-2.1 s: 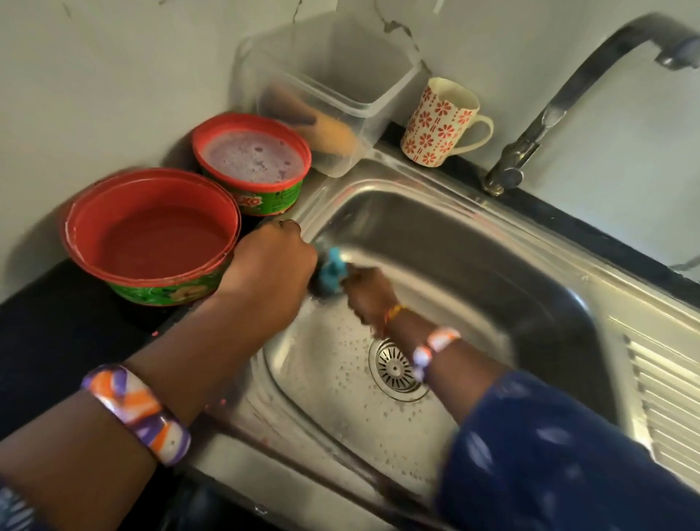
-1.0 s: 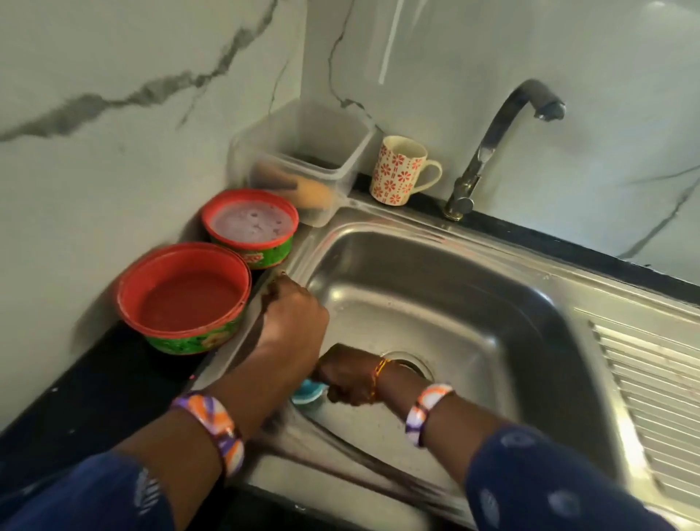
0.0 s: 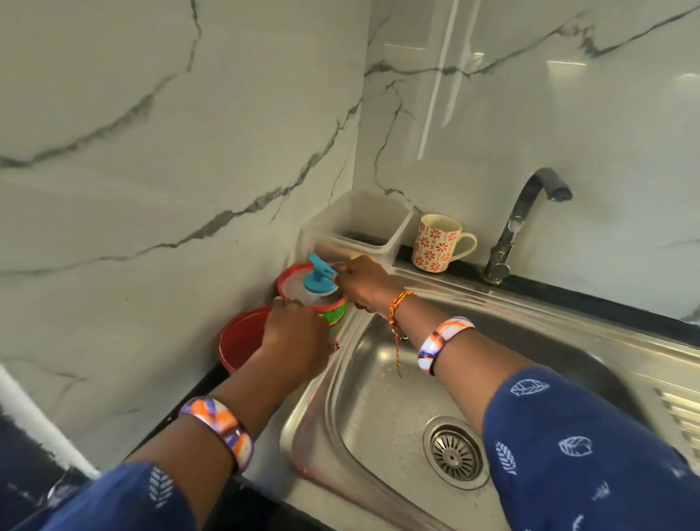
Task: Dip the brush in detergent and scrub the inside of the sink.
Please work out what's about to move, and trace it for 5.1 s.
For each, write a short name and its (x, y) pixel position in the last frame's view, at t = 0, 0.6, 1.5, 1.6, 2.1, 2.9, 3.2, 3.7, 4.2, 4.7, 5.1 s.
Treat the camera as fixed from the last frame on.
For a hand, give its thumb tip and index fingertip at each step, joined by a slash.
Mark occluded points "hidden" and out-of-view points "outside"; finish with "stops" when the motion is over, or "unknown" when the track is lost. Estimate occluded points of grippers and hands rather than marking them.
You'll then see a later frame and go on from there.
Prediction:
blue dish brush: (323, 272) (306, 277) (525, 362) (531, 364) (486, 339) (525, 365) (453, 344) (549, 372) (401, 333) (397, 363) (418, 313)
left hand: (336, 336)/(312, 321) (337, 322)/(317, 312) (387, 342)/(378, 306) (378, 348)/(369, 308) (367, 333)/(377, 299) (368, 330)/(375, 304) (372, 324)/(377, 305) (371, 335)/(372, 320) (374, 327)/(375, 311) (373, 325)/(374, 309) (368, 325)/(372, 312)
right hand: (340, 277)/(326, 271) (343, 286)/(339, 287) (555, 371)/(522, 348) (555, 374)/(515, 357) (516, 350)/(485, 335) (547, 375)/(517, 364) (471, 356)/(450, 341) (549, 370)/(527, 352) (417, 345)/(402, 323) (411, 354)/(407, 366) (420, 337)/(418, 347)

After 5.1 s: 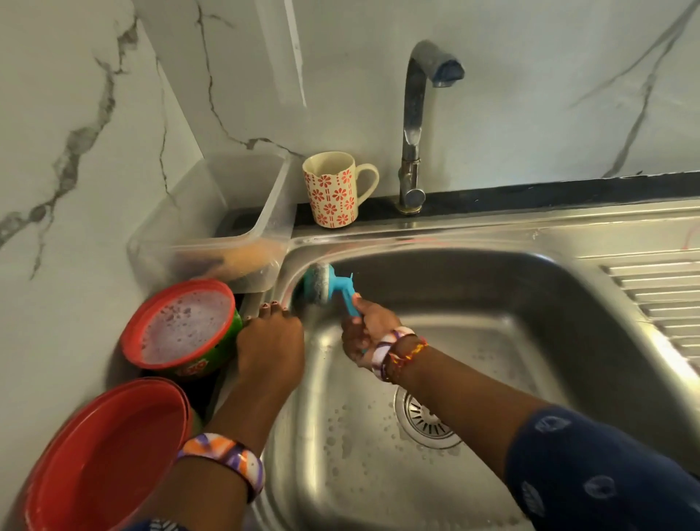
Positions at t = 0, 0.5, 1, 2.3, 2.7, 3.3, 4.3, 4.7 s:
blue dish brush: (340, 287) (466, 325) (525, 373) (515, 287) (500, 291) (456, 312) (388, 290) (462, 291)
left hand: (282, 333)/(284, 311) (294, 339)/(283, 296) (308, 342)/(283, 292) (313, 341)/(286, 291) (317, 340)/(286, 290) stops
right hand: (353, 312)/(353, 329) (461, 340)/(459, 333) (533, 338)/(526, 329) (516, 281)/(512, 272) (508, 288)/(495, 277) (467, 310)/(442, 299) (396, 298)/(390, 289) (512, 312)/(485, 302)

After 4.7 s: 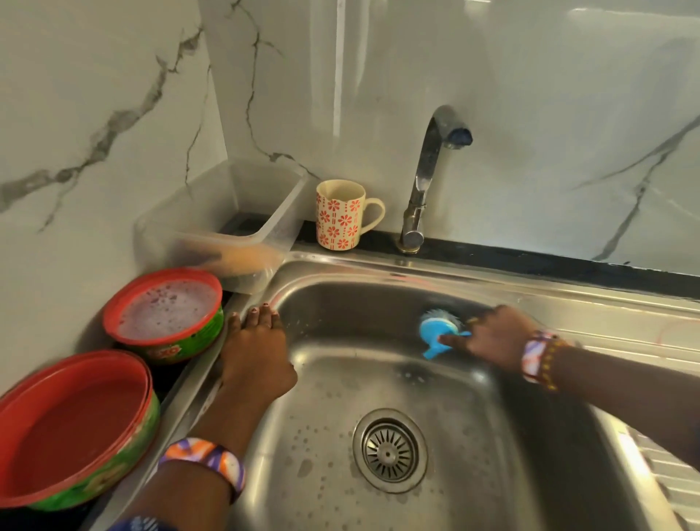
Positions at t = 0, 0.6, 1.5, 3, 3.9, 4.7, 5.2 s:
blue dish brush: (440, 337) (478, 382) (499, 346) (154, 297) (436, 361) (518, 381) outside
left hand: (292, 352)/(275, 295) (288, 351)/(275, 297) (291, 353)/(276, 298) (195, 372)/(160, 338) (335, 421)/(321, 358) (269, 346)/(249, 306) (262, 338)/(247, 322)
right hand: (483, 368)/(460, 352) (486, 381)/(472, 370) (551, 401)/(514, 367) (179, 296)/(165, 279) (490, 376)/(457, 355) (531, 412)/(535, 399) (560, 501)/(536, 494)

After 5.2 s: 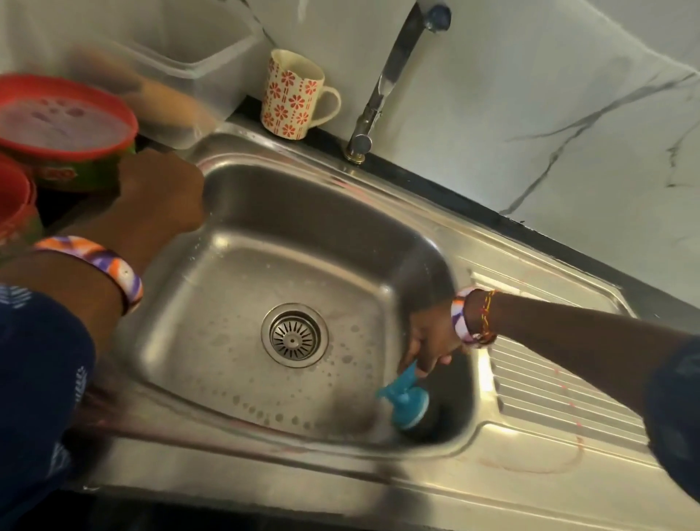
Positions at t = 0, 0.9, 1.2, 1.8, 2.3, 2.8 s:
blue dish brush: (404, 392) (390, 286) (395, 362) (425, 286) (414, 384) (424, 313)
left hand: (185, 199)/(168, 179) (196, 194)/(172, 169) (201, 195)/(173, 166) (209, 198)/(172, 165) (210, 202)/(174, 167) (211, 194)/(172, 164)
right hand: (425, 367)/(408, 366) (398, 287)/(392, 279) (406, 336)/(389, 337) (434, 284)/(426, 282) (435, 299)/(442, 300) (441, 289)/(426, 283)

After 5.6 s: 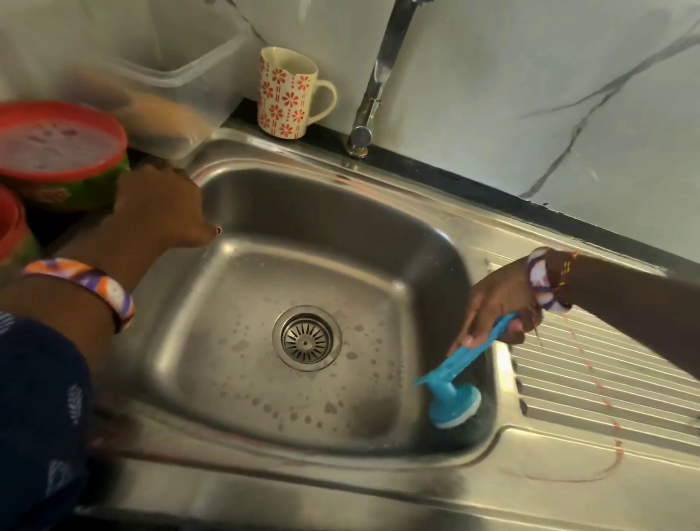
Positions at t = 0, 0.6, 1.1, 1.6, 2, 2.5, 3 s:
blue dish brush: hidden hidden (411, 408) (386, 426) (420, 348) (420, 255) (418, 242)
left hand: (222, 221)/(181, 171) (206, 220)/(170, 174) (207, 217)/(179, 179) (199, 217)/(186, 174) (199, 212)/(183, 189) (193, 205)/(177, 195) (191, 191)/(196, 188)

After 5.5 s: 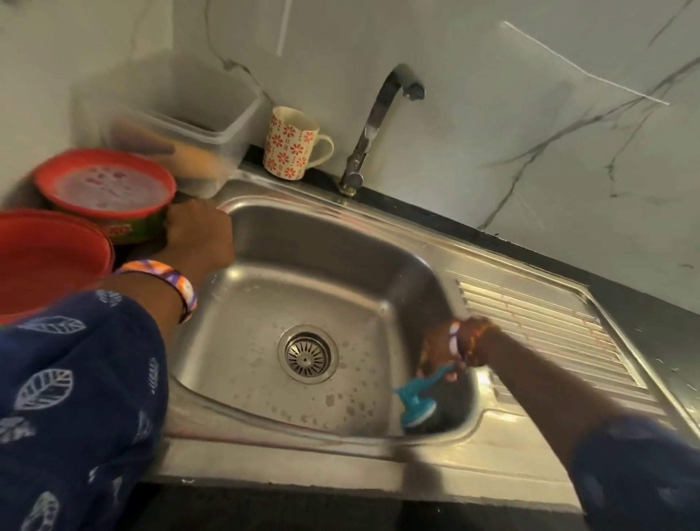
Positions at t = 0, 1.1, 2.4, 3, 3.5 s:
blue dish brush: (416, 395) (128, 178) (284, 171) (246, 369) hidden
left hand: (224, 240)/(209, 220) (141, 236)/(106, 210) (136, 236)/(99, 205) (119, 368)/(79, 364) (96, 365)/(71, 363)
right hand: (401, 373)/(394, 372) (150, 181)/(149, 184) (292, 205)/(286, 218) (272, 365)/(253, 375) unknown

